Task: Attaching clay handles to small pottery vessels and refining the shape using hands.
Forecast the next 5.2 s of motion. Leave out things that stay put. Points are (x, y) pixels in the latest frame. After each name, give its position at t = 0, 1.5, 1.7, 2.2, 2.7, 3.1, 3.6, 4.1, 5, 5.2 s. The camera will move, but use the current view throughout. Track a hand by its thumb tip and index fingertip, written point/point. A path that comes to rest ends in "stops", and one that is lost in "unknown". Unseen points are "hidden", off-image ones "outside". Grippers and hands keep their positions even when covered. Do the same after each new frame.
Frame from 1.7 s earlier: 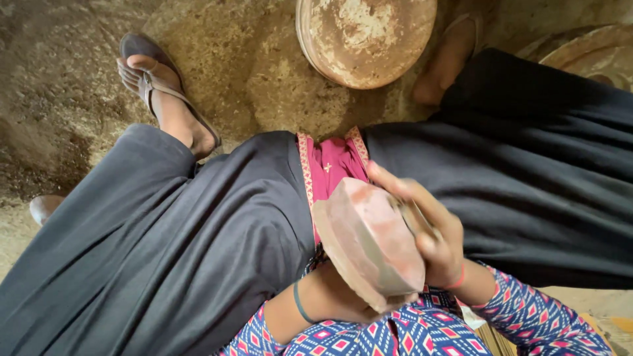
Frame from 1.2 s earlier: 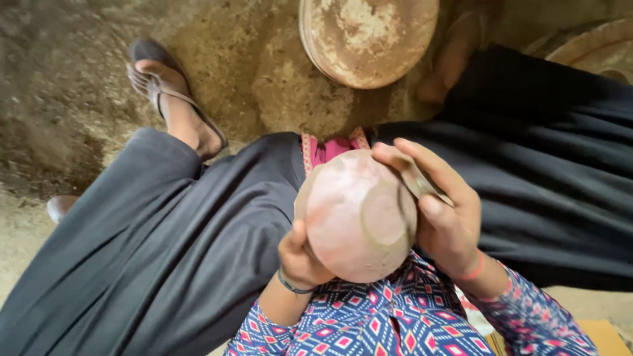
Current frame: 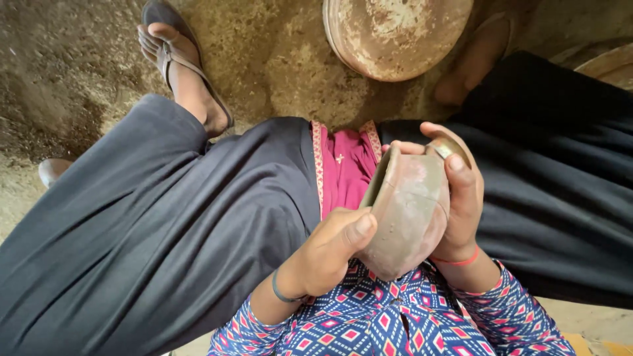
small clay pot: (404, 212) (380, 197) (379, 198) (378, 196) (376, 186) (378, 179) (379, 189) (372, 184) (391, 188) (401, 194)
metal ring scraper: (447, 152) (408, 231) (404, 230) (407, 228) (476, 243) (408, 222) (419, 235) (442, 228) (442, 224) (446, 241)
left hand: (364, 217)/(389, 246) (345, 242)/(386, 229) (346, 286)/(389, 222) (394, 294)/(391, 230) (385, 255)/(367, 222) (389, 255)/(381, 212) (383, 257)/(390, 196) (362, 241)/(368, 157) (394, 255)/(401, 185) (401, 237)/(404, 144)
right hand: (461, 157)/(429, 126) (364, 247)/(405, 182) (365, 246)/(404, 180) (374, 245)/(404, 178) (443, 255)/(471, 194) (395, 254)/(419, 183) (390, 256)/(415, 182) (414, 250)/(440, 184) (409, 260)/(449, 177) (416, 271)/(447, 192)

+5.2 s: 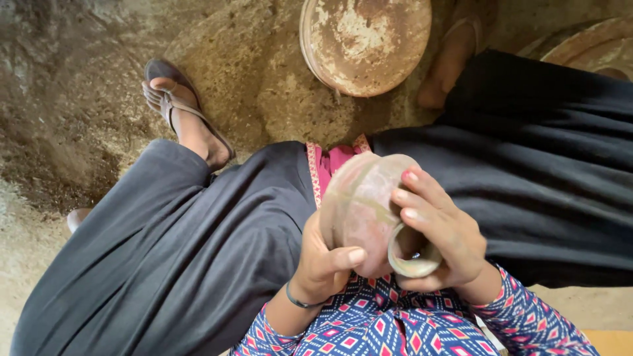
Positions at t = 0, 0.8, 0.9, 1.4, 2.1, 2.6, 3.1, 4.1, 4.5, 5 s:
small clay pot: (368, 213) (367, 187) (368, 198) (358, 210) (351, 218) (360, 238) (344, 227) (344, 215) (364, 221) (369, 217)
metal ring scraper: (415, 249) (428, 220) (411, 235) (361, 230) (361, 244) (396, 234) (356, 262) (357, 231) (392, 227) (356, 251)
left hand: (368, 253)/(368, 167) (366, 211)/(374, 205) (349, 217)/(374, 201) (318, 212)/(375, 198) (308, 200)/(378, 191) (340, 202)/(373, 196) (328, 191)/(361, 185) (380, 282)/(371, 221) (392, 289)/(379, 241) (301, 272)/(375, 207)
right hand: (395, 282)/(407, 205) (415, 254)/(430, 176) (389, 253)/(409, 181) (344, 253)/(351, 196) (349, 268)/(344, 213) (383, 261)/(375, 197) (350, 286)/(339, 234) (358, 263)/(359, 186) (387, 256)/(390, 181) (347, 276)/(346, 217)

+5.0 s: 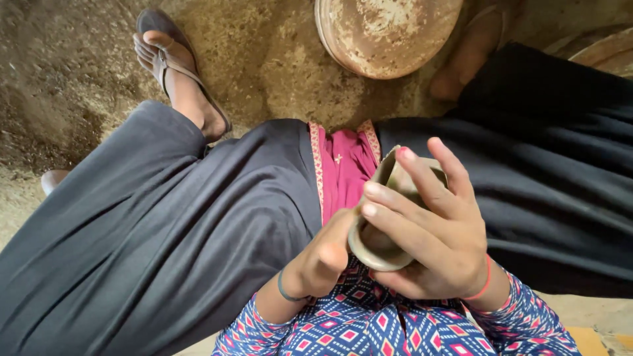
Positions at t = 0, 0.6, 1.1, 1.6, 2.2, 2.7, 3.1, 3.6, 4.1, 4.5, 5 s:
small clay pot: (401, 203) (399, 206) (387, 192) (387, 196) (404, 223) (396, 230) (392, 238) (337, 215) (352, 210) (282, 154) (393, 243)
metal ring scraper: (383, 238) (484, 144) (462, 191) (423, 216) (516, 183) (468, 184) (464, 179) (411, 165) (423, 170) (382, 212) (421, 274)
left hand: (323, 255)/(399, 194) (346, 250)/(398, 221) (380, 210)/(368, 222) (363, 215)/(356, 233) (357, 251)/(337, 251) (349, 252)/(330, 253) (326, 221)/(364, 202) (312, 188)/(366, 170) (306, 177)/(358, 148) (269, 193)/(318, 152) (350, 249)/(406, 246)
right hand: (368, 265)/(376, 200) (476, 172)/(468, 128) (443, 210)/(481, 151) (400, 241)/(425, 176) (509, 196)/(500, 139) (463, 200)/(458, 140) (479, 192)/(445, 137) (420, 192)/(404, 126) (429, 193)/(409, 135) (386, 231)/(390, 183) (396, 298)/(431, 223)

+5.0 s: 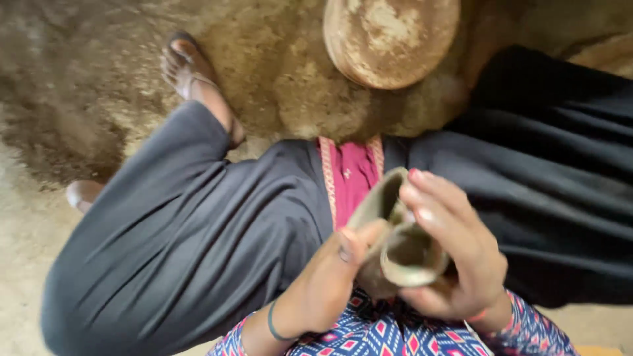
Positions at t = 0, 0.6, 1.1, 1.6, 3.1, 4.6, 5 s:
small clay pot: (388, 229) (378, 230) (369, 225) (358, 222) (368, 223) (377, 236) (380, 234)
metal ring scraper: (413, 256) (398, 274) (380, 254) (380, 249) (394, 272) (433, 270) (428, 266)
left hand: (346, 232)/(403, 236) (362, 235)/(388, 258) (348, 221)/(389, 237) (347, 222)/(377, 240) (331, 211)/(368, 219) (325, 205)/(364, 201) (331, 209)/(371, 201)
right hand: (391, 281)/(421, 207) (372, 291)/(396, 224) (356, 269)/(375, 207) (360, 267)/(372, 206) (372, 303)/(389, 226) (421, 294)/(424, 227) (420, 302)/(411, 245)

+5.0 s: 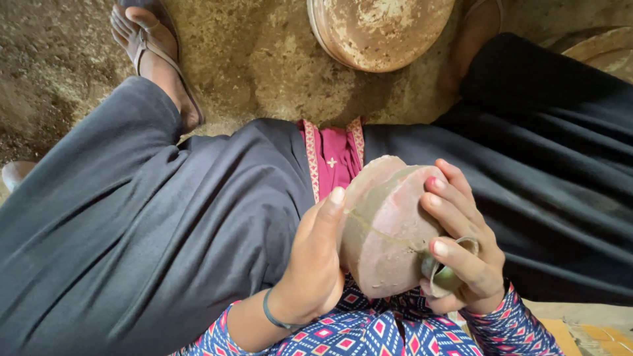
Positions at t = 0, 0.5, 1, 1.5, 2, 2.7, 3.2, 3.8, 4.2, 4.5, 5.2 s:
small clay pot: (392, 226) (390, 216) (393, 226) (396, 230) (359, 186) (385, 217) (369, 213) (369, 214) (379, 217) (375, 219) (391, 228)
metal ring scraper: (449, 267) (454, 227) (451, 258) (470, 247) (476, 293) (444, 291) (434, 264) (420, 269) (448, 281) (443, 225) (413, 175)
left hand: (335, 194)/(377, 187) (340, 199)/(377, 202) (337, 203)/(377, 197) (334, 200)/(374, 192) (315, 186)/(348, 179) (320, 216)/(374, 184) (377, 282)/(392, 230) (340, 229)/(371, 197) (396, 276)/(403, 234) (393, 287)/(405, 257) (388, 287)/(409, 254)
right hand: (436, 304)/(431, 243) (439, 228)/(435, 187) (443, 290)/(442, 222) (457, 274)/(448, 202) (506, 303)/(447, 195) (433, 317)/(436, 255) (427, 297)/(427, 223) (402, 298)/(410, 231) (423, 300)/(432, 234) (439, 258)/(420, 188) (432, 170)/(387, 158)

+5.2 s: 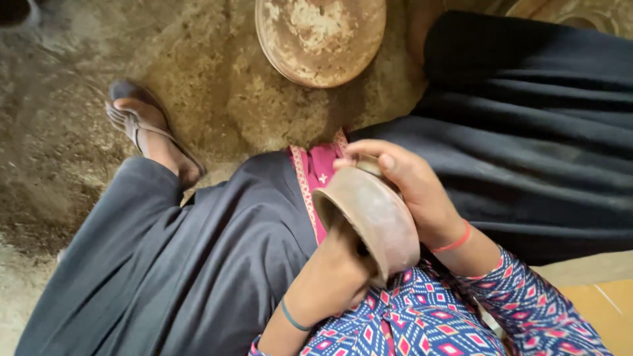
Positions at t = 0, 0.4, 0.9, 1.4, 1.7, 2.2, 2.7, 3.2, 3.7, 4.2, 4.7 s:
small clay pot: (368, 223) (367, 214) (372, 230) (375, 227) (390, 237) (362, 218) (360, 234) (361, 221) (353, 214) (364, 230) (352, 204)
metal ring scraper: (372, 166) (438, 262) (412, 206) (419, 247) (385, 174) (426, 277) (400, 229) (416, 252) (398, 276) (430, 156) (421, 279)
left hand: (386, 281)/(398, 243) (304, 223)/(359, 189) (395, 287)/(403, 272) (397, 281)/(401, 254) (398, 307)/(403, 273) (321, 231)/(370, 203) (398, 295)/(406, 277) (370, 271)/(396, 239) (343, 244)/(370, 215) (349, 274)/(390, 209) (269, 213)/(337, 176)
right hand: (381, 157)/(348, 158) (431, 234)/(408, 198) (416, 231)/(383, 176) (403, 278)/(398, 209) (390, 162)/(360, 162) (413, 305)/(408, 236) (411, 264)/(380, 194) (409, 278)/(399, 208) (398, 308)/(387, 238) (408, 166)/(395, 133) (431, 294)/(417, 227)

